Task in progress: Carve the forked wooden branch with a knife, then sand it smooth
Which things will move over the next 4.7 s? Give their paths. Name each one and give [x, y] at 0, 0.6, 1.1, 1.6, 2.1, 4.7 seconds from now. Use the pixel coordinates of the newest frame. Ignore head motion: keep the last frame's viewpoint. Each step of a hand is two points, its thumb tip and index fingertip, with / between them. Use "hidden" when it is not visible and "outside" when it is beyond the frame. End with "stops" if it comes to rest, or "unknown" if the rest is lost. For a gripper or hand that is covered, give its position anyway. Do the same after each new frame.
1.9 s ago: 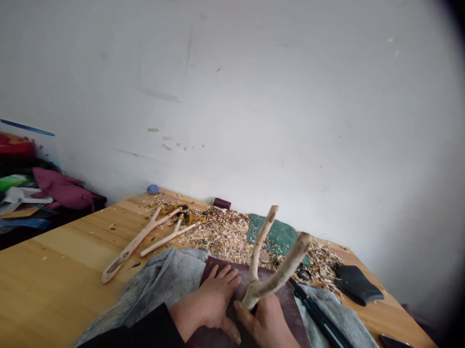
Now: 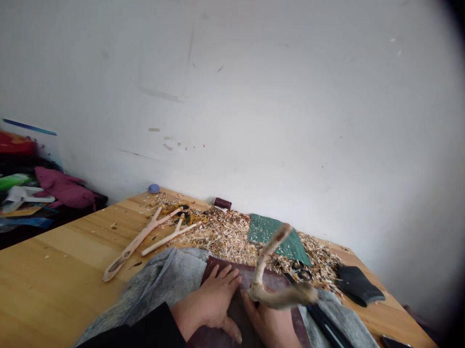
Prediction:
thick peeled forked branch: [259, 286] [260, 289] [258, 283] [253, 283] [250, 289] [241, 253]
left hand: outside/[246, 280] outside/[245, 280] outside/[245, 279] outside/[247, 278] [257, 317]/[267, 297] [257, 303]/[256, 297]

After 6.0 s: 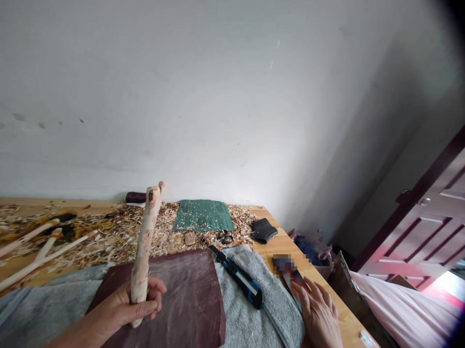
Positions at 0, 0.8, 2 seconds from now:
right hand: [302, 294]/[294, 285] [320, 295]/[313, 282] [299, 300]/[317, 284]

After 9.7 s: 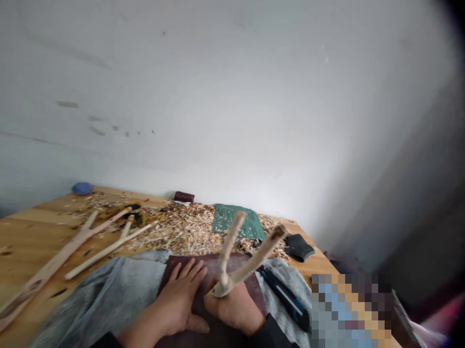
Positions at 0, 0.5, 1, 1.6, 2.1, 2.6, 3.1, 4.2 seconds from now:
thick peeled forked branch: hidden [231, 278] [223, 281] [215, 290] [216, 292] [218, 294] [221, 284] [217, 281]

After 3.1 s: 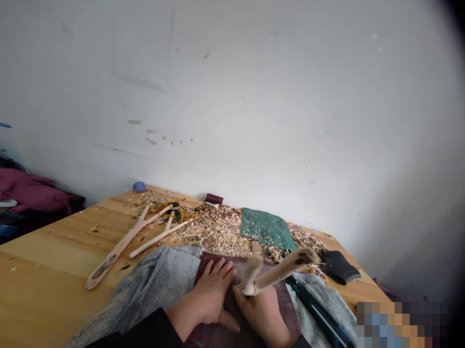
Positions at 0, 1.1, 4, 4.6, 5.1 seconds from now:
thick peeled forked branch: [251, 286] [248, 283] hidden [240, 283] [240, 283]
left hand: [235, 333]/[240, 271] [235, 331]/[240, 271] [225, 326]/[239, 273] stops

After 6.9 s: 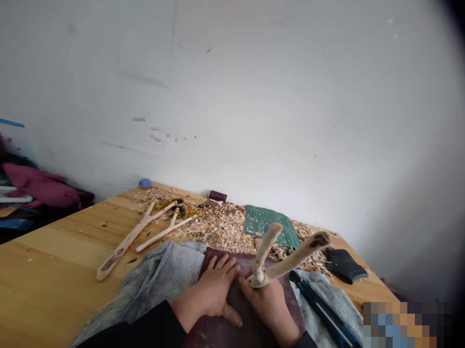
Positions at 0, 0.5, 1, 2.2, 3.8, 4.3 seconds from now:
thick peeled forked branch: hidden [260, 277] hidden [305, 272] [275, 278] [266, 286]
left hand: [242, 332]/[242, 267] [242, 330]/[242, 267] [241, 330]/[242, 268] [259, 293]/[255, 278] [235, 328]/[237, 268] [234, 329]/[237, 267]

